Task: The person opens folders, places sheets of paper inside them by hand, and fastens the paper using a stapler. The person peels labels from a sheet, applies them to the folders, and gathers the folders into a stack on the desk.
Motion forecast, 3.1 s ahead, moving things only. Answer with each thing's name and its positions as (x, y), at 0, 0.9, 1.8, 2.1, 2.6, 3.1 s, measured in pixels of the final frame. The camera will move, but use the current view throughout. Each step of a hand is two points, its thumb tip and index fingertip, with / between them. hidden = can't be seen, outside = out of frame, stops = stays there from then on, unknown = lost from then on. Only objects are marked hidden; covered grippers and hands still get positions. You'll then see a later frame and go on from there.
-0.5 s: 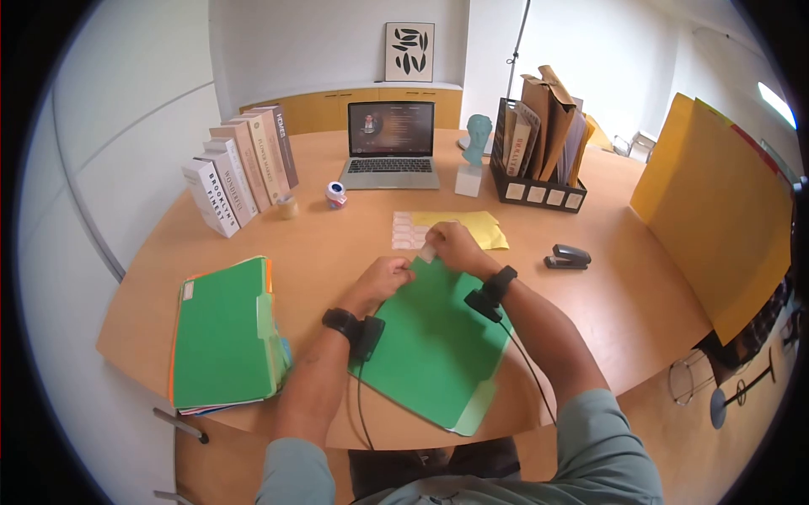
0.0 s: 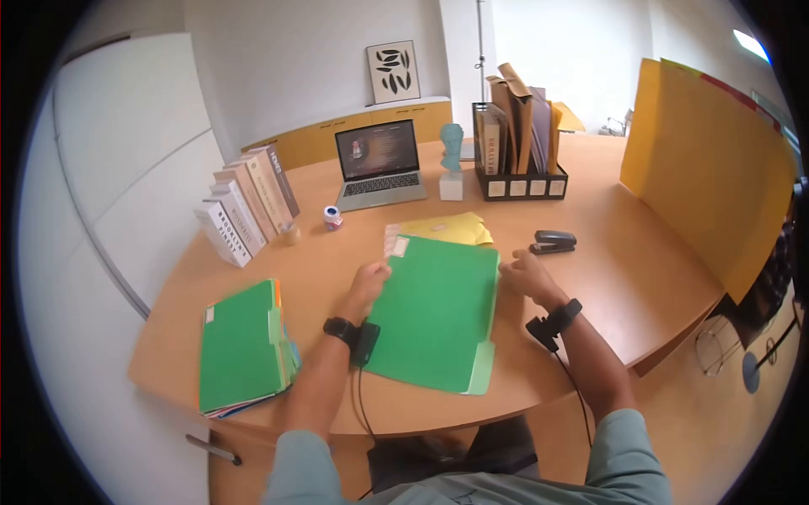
green labeled folder: (434, 313) (245, 334) (360, 324) (411, 261) (443, 256) (445, 251)
stack of colored folders: (245, 348) (245, 348) (363, 331) (417, 258) (447, 247) (451, 244)
left hand: (389, 268)/(394, 273) (201, 315)/(198, 310) (312, 308)/(317, 304) (363, 257)/(356, 239) (366, 218)/(345, 179) (359, 184)/(354, 172)
right hand: (501, 262)/(507, 259) (274, 319)/(286, 320) (404, 301)/(420, 299) (471, 245)/(473, 233) (505, 226)/(506, 180) (503, 180)/(522, 152)

